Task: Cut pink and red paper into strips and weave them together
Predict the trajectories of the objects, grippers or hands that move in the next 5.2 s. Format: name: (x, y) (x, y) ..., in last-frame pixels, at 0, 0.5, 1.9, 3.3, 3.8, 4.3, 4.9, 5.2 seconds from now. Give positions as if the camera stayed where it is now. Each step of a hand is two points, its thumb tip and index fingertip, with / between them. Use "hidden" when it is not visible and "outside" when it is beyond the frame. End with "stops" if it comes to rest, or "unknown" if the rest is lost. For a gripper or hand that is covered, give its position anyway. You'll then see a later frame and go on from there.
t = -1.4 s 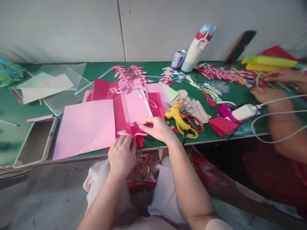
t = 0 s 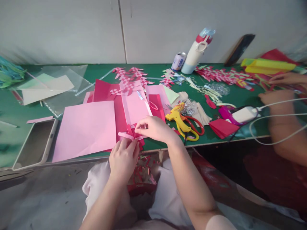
light pink paper strip: (133, 138) (134, 139) (137, 137) (138, 137) (137, 137) (139, 136) (138, 137) (141, 136)
left hand: (136, 144)/(136, 140) (134, 149)/(134, 150) (132, 148)/(134, 145) (128, 149)/(129, 146) (133, 149)/(135, 143) (133, 149)/(136, 140) (134, 146)/(135, 135) (133, 144)/(136, 131)
right hand: (137, 130)/(137, 132) (140, 143)/(137, 142) (142, 144)/(137, 143) (142, 144)/(138, 143) (141, 139)/(139, 140) (142, 129)/(140, 130) (137, 131)/(135, 133) (148, 133)/(144, 128)

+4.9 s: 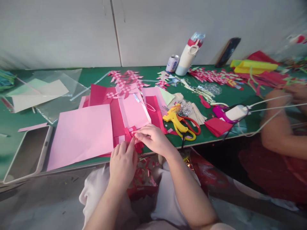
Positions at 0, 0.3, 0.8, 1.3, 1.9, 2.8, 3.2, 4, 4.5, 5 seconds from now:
light pink paper strip: (137, 140) (140, 139) (137, 136) (135, 137) (134, 138) (128, 134) (127, 135) (127, 135) (133, 138) (131, 140)
left hand: (133, 150)/(134, 138) (132, 147)/(134, 134) (131, 145)/(132, 135) (129, 147)/(133, 137) (132, 150)/(135, 147) (136, 147)/(134, 142) (132, 144)/(132, 142) (131, 144)/(131, 140) (134, 145)/(135, 146) (136, 148)/(134, 151)
right hand: (136, 134)/(133, 136) (147, 136)/(142, 131) (138, 139)/(136, 133) (139, 140)/(134, 138) (141, 140)/(136, 138) (144, 137)/(140, 137) (143, 143)/(146, 136) (142, 136)/(141, 136) (140, 131)/(139, 130) (137, 136)/(136, 137)

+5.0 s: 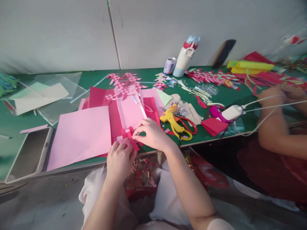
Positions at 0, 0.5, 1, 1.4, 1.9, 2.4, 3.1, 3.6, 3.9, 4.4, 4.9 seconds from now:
light pink paper strip: (128, 141) (126, 138) (130, 140) (127, 139) (128, 144) (134, 141) (133, 141) (136, 140) (136, 140) (141, 138) (138, 137)
left hand: (134, 148)/(131, 151) (129, 147)/(131, 138) (129, 147)/(131, 140) (128, 147)/(126, 133) (122, 150)/(122, 138) (120, 154)/(125, 152) (128, 153)/(134, 149) (128, 153)/(134, 142) (130, 153)/(136, 142) (130, 150)/(133, 138) (128, 149)/(132, 139)
right hand: (134, 136)/(134, 137) (137, 141)/(136, 141) (137, 141)/(132, 134) (139, 145)/(136, 146) (138, 147)/(137, 146) (140, 145)/(135, 147) (139, 142)/(135, 144) (138, 132)/(136, 131) (135, 134)/(133, 133) (139, 138)/(141, 128) (141, 135)/(143, 138)

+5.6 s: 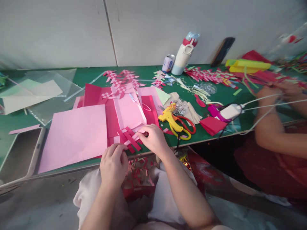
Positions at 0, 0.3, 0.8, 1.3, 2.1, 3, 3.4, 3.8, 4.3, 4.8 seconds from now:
left hand: (120, 152)/(127, 148) (133, 151)/(139, 141) (134, 149)/(136, 136) (133, 150)/(139, 139) (132, 148)/(135, 134) (136, 141)/(133, 140) (134, 140)/(133, 140) stops
right hand: (138, 133)/(139, 136) (137, 133)/(140, 138) (142, 135)/(137, 131) (138, 134)/(136, 135) (138, 135)/(133, 136) (144, 137)/(135, 138) (141, 145)/(139, 137) (141, 141)/(140, 140) (142, 138)/(143, 140) (140, 140)/(138, 138)

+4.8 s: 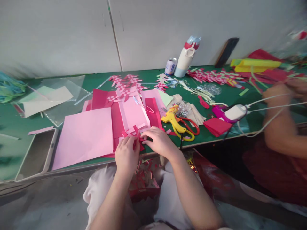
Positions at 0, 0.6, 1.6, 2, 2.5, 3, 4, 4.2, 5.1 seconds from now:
light pink paper strip: (140, 139) (139, 131) (141, 134) (139, 137) (139, 137) (139, 136) (141, 138) (141, 137) (139, 141)
left hand: (137, 140)/(137, 140) (137, 140)/(137, 140) (136, 147)/(139, 144) (129, 155)/(139, 153) (145, 160)/(151, 150) (143, 160)/(150, 150) (142, 159)/(148, 148) (142, 159)/(147, 147) (128, 161)/(130, 161)
right hand: (144, 141)/(142, 139) (144, 128)/(143, 130) (144, 143)/(144, 143) (139, 128)/(147, 132) (144, 132)/(147, 135) (142, 130)/(145, 132) (145, 137)/(144, 136) (143, 135)/(143, 135) (145, 140)/(145, 141)

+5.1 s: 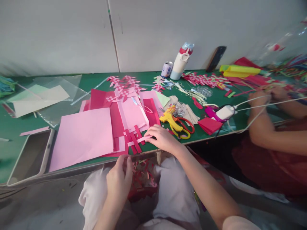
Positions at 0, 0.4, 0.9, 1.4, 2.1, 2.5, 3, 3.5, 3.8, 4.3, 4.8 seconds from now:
red and pink woven paper strips: (134, 139) (134, 139) (136, 137) (136, 141) (133, 150) (134, 151) (133, 164) (132, 167) (131, 168) (131, 174) (131, 173)
light pink paper strip: (139, 140) (139, 139) (140, 136) (140, 141) (140, 153) (141, 154) (139, 171) (136, 163) (138, 164) (142, 167) (143, 166)
left hand: (129, 159)/(130, 160) (129, 149)/(130, 148) (138, 140)/(139, 148) (144, 148)/(140, 156) (143, 161)/(142, 162) (144, 158)/(147, 158) (145, 176)/(147, 174) (142, 181)/(146, 177) (142, 182)/(146, 178) (142, 181)/(144, 176) (140, 178)/(143, 174)
right hand: (145, 139)/(145, 140) (145, 137)/(145, 137) (146, 135)/(146, 135) (146, 140)/(146, 139) (144, 153)/(144, 152) (148, 156)/(146, 149) (145, 165)/(150, 173) (144, 157)/(144, 160) (144, 156)/(146, 162) (136, 170)/(136, 165) (134, 168)/(138, 169)

